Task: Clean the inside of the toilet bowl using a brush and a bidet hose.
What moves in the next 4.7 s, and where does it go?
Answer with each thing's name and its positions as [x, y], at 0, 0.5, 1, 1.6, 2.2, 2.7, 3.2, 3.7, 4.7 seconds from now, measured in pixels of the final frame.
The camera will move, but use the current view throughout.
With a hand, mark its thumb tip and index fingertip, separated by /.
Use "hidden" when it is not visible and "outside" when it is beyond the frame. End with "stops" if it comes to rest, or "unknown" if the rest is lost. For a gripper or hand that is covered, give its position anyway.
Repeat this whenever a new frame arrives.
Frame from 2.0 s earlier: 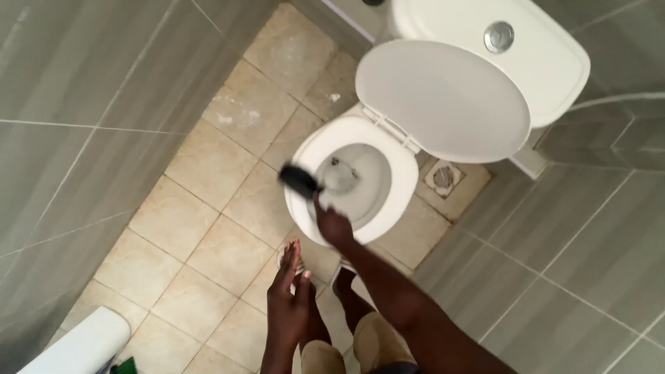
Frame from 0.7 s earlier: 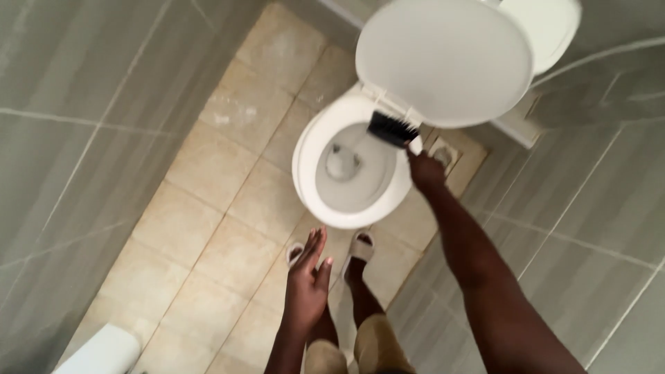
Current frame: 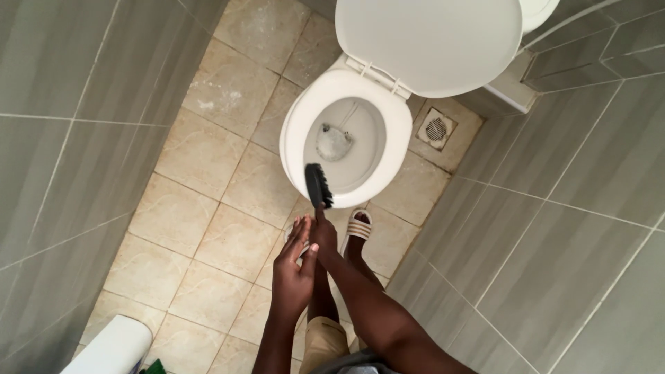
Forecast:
black toilet brush: [317, 195] [399, 167] [447, 52] [507, 49] [469, 6] [423, 6] [396, 37] [397, 75] [434, 90]
left hand: [316, 245]/[310, 217] [312, 245]/[305, 216] [307, 247]/[296, 216] [324, 240]/[311, 209] [378, 226]/[363, 190] [396, 217]/[384, 181] [377, 213]/[367, 177] [356, 207]/[345, 176] [364, 215]/[353, 183]
right hand: [312, 220]/[322, 199] [404, 194]/[408, 173] [453, 100]/[459, 67] [499, 93]/[508, 64] [487, 56]/[491, 19] [448, 52]/[449, 14] [416, 65]/[413, 40] [407, 100]/[406, 82] [450, 111]/[448, 94]

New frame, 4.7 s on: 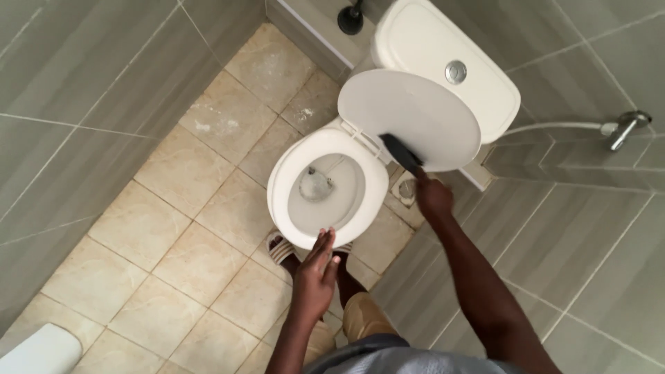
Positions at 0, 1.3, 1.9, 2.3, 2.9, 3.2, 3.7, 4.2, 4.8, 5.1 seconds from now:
black toilet brush: [407, 160] [440, 189] [503, 201] [456, 138] [475, 171] [439, 119] [455, 152] [397, 105] [350, 118] [364, 122]
white toilet seat ring: [329, 189] [326, 186] [394, 122] [383, 150] [405, 118] stops
left hand: [337, 255]/[333, 227] [298, 251]/[300, 251] [416, 149]/[413, 124] [409, 203]/[398, 174] [404, 145]/[425, 112] [329, 202]/[332, 177] [305, 205]/[303, 177] [320, 208]/[321, 181] [280, 231]/[277, 205] [287, 230]/[283, 205]
right hand: [418, 180]/[417, 166] [451, 219]/[455, 202] [508, 241]/[515, 220] [461, 178]/[472, 155] [481, 214]/[491, 189] [443, 152]/[448, 128] [465, 191]/[474, 169] [406, 140]/[411, 115] [354, 143]/[358, 126] [367, 145]/[373, 127]

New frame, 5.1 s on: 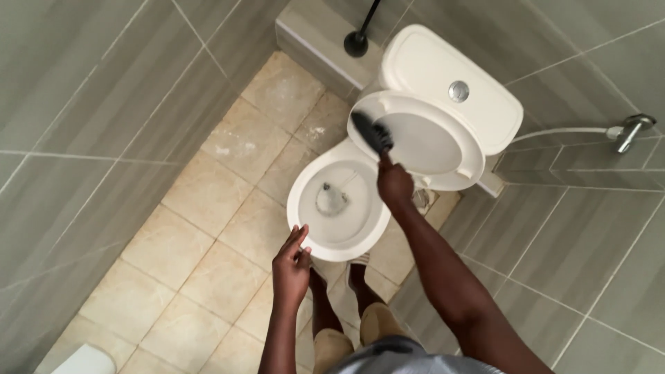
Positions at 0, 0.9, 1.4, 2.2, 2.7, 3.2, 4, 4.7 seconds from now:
black toilet brush: [376, 140] [364, 166] [385, 167] [407, 183] [444, 198] [470, 198] [461, 199] [475, 183]
left hand: [310, 248]/[306, 225] [322, 245]/[320, 223] [334, 247]/[336, 226] [350, 242]/[352, 223] [367, 244]/[370, 223] [376, 249]/[379, 225] [380, 251]/[383, 229] [376, 252]/[379, 231]
right hand: [380, 162]/[385, 144] [369, 189]/[374, 174] [391, 190]/[393, 174] [413, 204]/[416, 192] [450, 223]/[456, 208] [476, 227]/[484, 213] [465, 226]/[470, 214] [484, 217]/[492, 201]

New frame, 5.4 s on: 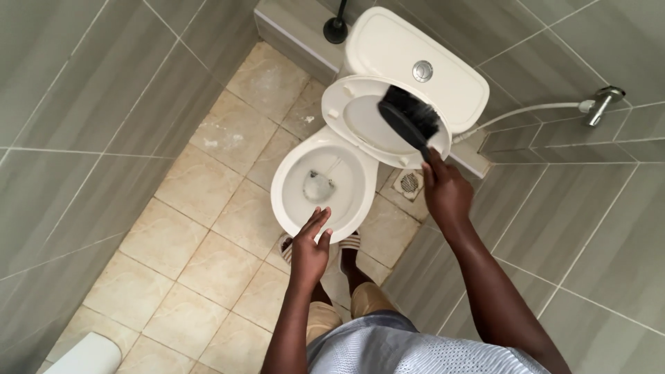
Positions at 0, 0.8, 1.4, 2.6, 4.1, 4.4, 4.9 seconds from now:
black toilet brush: [412, 129] [356, 170] [306, 165] [341, 153] [343, 216] [353, 157] [346, 157]
left hand: [330, 232]/[330, 209] [292, 240]/[288, 219] [286, 238]/[282, 220] [272, 240]/[266, 220] [286, 242]/[281, 222] [292, 243]/[288, 222] [296, 243]/[292, 222]
right hand: [424, 166]/[431, 148] [361, 188]/[364, 175] [318, 180]/[317, 169] [343, 162]/[341, 159] [353, 228]/[348, 215] [365, 180]/[360, 163] [352, 178]/[350, 162]

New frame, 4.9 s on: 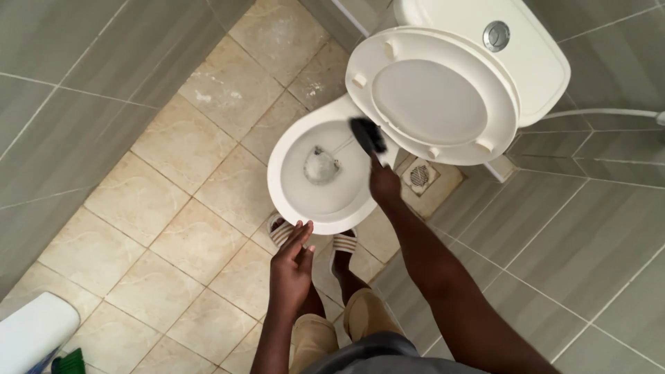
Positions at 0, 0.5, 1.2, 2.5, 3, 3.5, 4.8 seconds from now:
black toilet brush: [370, 143] [364, 145] [314, 208] [365, 180] [353, 175] [343, 165] [345, 165]
left hand: [313, 248]/[311, 221] [309, 251]/[307, 226] [261, 265]/[251, 242] [262, 269]/[252, 248] [276, 232]/[268, 213] [286, 227]/[279, 209] [296, 217]/[291, 200]
right hand: [373, 169]/[374, 150] [367, 173]/[370, 151] [324, 222]/[317, 213] [370, 187]/[373, 188] [366, 184]/[370, 186] [350, 174]/[360, 176] [352, 177]/[351, 168]

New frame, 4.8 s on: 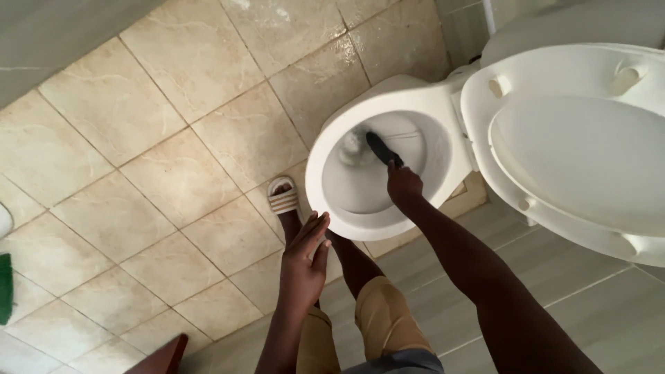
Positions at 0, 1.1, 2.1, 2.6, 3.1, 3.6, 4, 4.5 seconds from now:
black toilet brush: [386, 154] [379, 152] [376, 150] [360, 145] [332, 141] [372, 134] [383, 167] [381, 157]
left hand: [328, 241]/[328, 216] [324, 245]/[322, 218] [321, 248]/[322, 222] [328, 261]/[334, 233] [325, 267]/[329, 238] [330, 271]/[334, 241] [333, 270]/[338, 243] [335, 266]/[341, 239]
right hand: [390, 172]/[391, 159] [387, 164]/[385, 153] [383, 160]/[390, 169] [368, 158]/[366, 163] [332, 162]/[334, 168] [385, 155]/[382, 142] [384, 180]/[388, 177] [386, 177]/[388, 159]

